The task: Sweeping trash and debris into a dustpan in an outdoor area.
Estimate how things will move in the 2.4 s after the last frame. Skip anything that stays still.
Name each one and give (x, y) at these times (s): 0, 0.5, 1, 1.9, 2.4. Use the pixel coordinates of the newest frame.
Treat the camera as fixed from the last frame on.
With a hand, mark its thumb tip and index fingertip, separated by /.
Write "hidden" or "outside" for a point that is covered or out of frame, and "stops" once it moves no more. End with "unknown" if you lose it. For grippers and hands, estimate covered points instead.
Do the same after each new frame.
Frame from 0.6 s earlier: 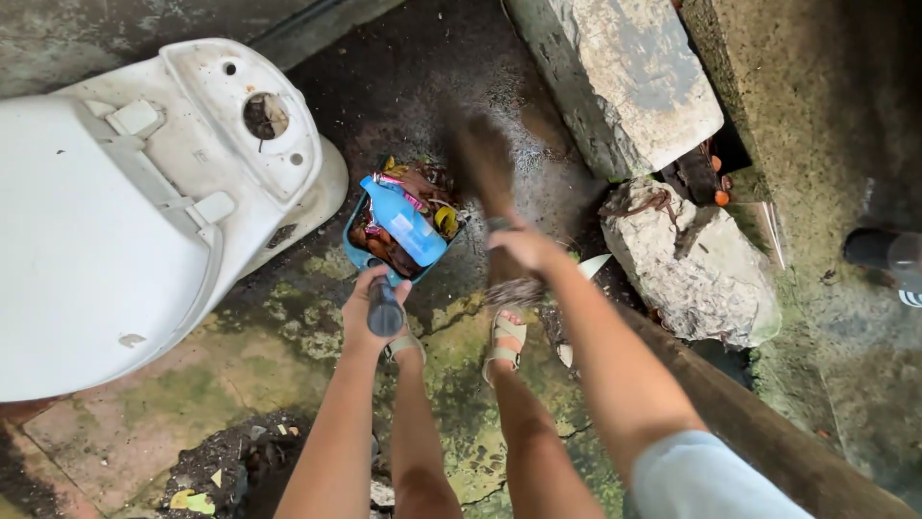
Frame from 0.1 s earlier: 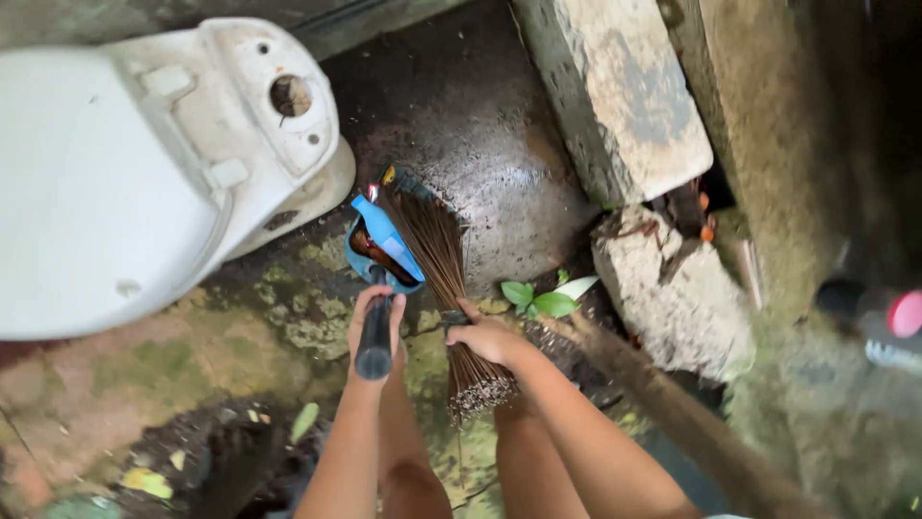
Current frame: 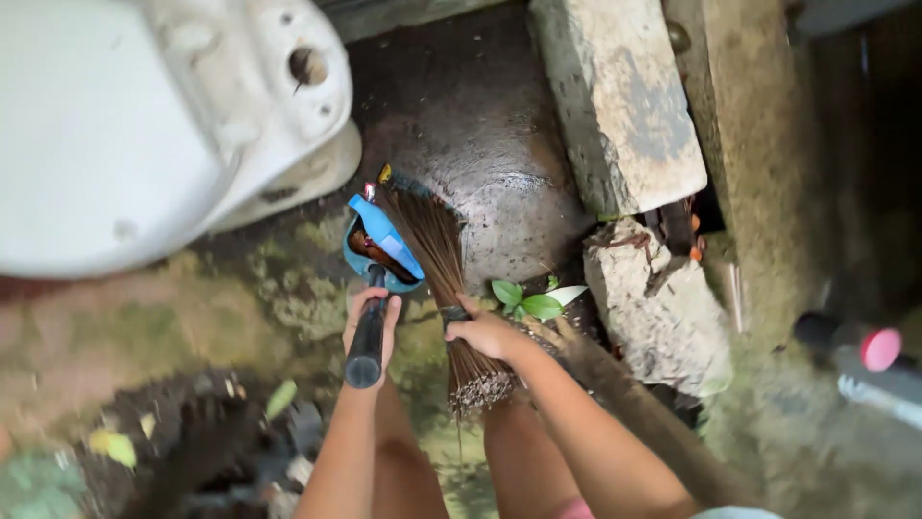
blue long-handled dustpan with trash: (380, 251) (365, 431) outside outside outside
brown stick broom: (447, 285) (457, 413) outside outside outside
left hand: (399, 299)/(387, 294) (406, 464)/(392, 459) outside outside outside
right hand: (450, 336)/(463, 293) (477, 470)/(477, 397) outside outside outside

